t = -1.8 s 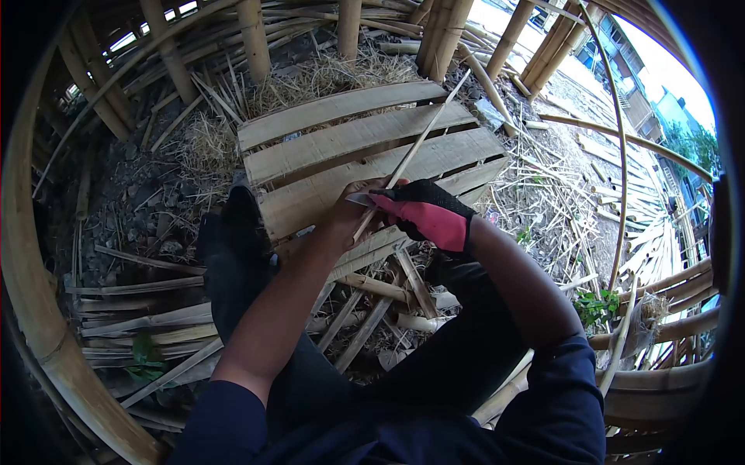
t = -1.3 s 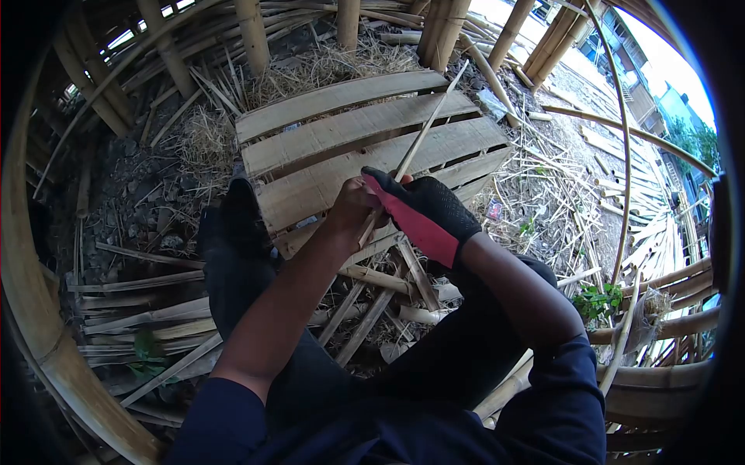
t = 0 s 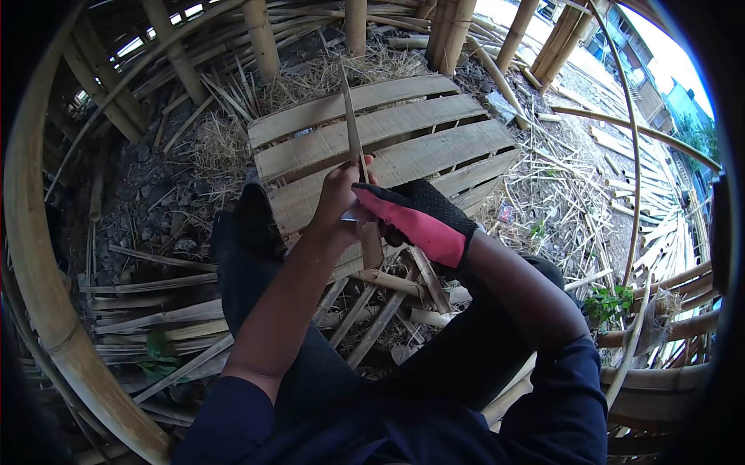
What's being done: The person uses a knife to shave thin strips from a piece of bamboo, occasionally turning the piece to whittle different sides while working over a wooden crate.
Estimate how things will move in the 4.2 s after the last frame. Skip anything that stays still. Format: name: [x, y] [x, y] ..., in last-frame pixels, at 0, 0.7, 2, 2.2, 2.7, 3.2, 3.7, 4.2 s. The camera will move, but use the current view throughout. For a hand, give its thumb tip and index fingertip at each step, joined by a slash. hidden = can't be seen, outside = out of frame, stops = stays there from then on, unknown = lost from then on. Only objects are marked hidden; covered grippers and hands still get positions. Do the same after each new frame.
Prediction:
long flat bamboo strip: [356, 151] [368, 161] [344, 158] [347, 156] [348, 161] [330, 159] [351, 167] [401, 213]
small knife: [359, 217] hidden hidden hidden hidden [491, 241] [449, 158] [403, 160]
left hand: [357, 163]/[370, 160] [362, 170]/[377, 172] [387, 192]/[372, 195] [386, 189]/[372, 191] [383, 198]/[367, 197] [365, 167]/[346, 171] [389, 179]/[369, 184] [430, 254]/[413, 250]
right hand: [369, 201]/[371, 220] [363, 247]/[337, 215] [381, 244]/[362, 224] [374, 245]/[370, 225] [373, 279]/[352, 259] [456, 217]/[441, 213] [445, 168]/[455, 173] [401, 182]/[385, 162]

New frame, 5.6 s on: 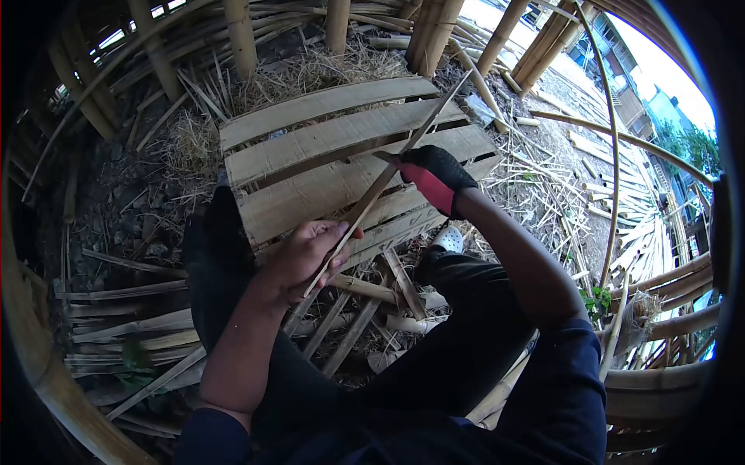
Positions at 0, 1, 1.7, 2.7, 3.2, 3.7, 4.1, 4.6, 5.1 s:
small knife: [395, 159] [399, 144] [366, 173] [385, 160] [392, 158] [371, 170] [372, 170] [382, 163] [356, 193]
left hand: [347, 222]/[359, 240] [331, 223]/[346, 244] [325, 222]/[344, 238] [330, 223]/[347, 240] [326, 225]/[344, 239] [330, 225]/[346, 240] [329, 223]/[356, 224] stops
right hand: [396, 161]/[410, 176] [399, 147]/[408, 167] [375, 174]/[387, 189] [383, 173]/[393, 188] [389, 164]/[401, 178] [375, 180]/[386, 189] [375, 184]/[384, 194] [386, 174]/[392, 188] [361, 198]/[372, 218]

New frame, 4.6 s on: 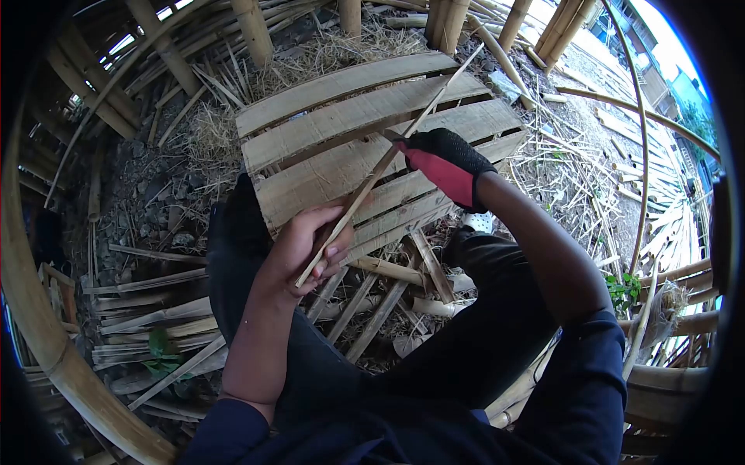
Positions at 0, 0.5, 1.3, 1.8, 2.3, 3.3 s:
long flat bamboo strip: [388, 158] [387, 160] [395, 158] [389, 158] [417, 165] [422, 196]
small knife: [397, 138] [370, 171] [345, 210] [396, 139] [440, 116] [406, 149]
left hand: [338, 209]/[370, 201] [338, 208]/[371, 201] [337, 209]/[365, 210] [340, 202]/[376, 196] [382, 220]/[400, 210] [378, 286]/[398, 256]
right hand: [401, 150]/[410, 164] [375, 176]/[390, 197] [352, 230]/[362, 229] [397, 152]/[404, 173] [432, 124]/[433, 155] [399, 171]/[400, 173]

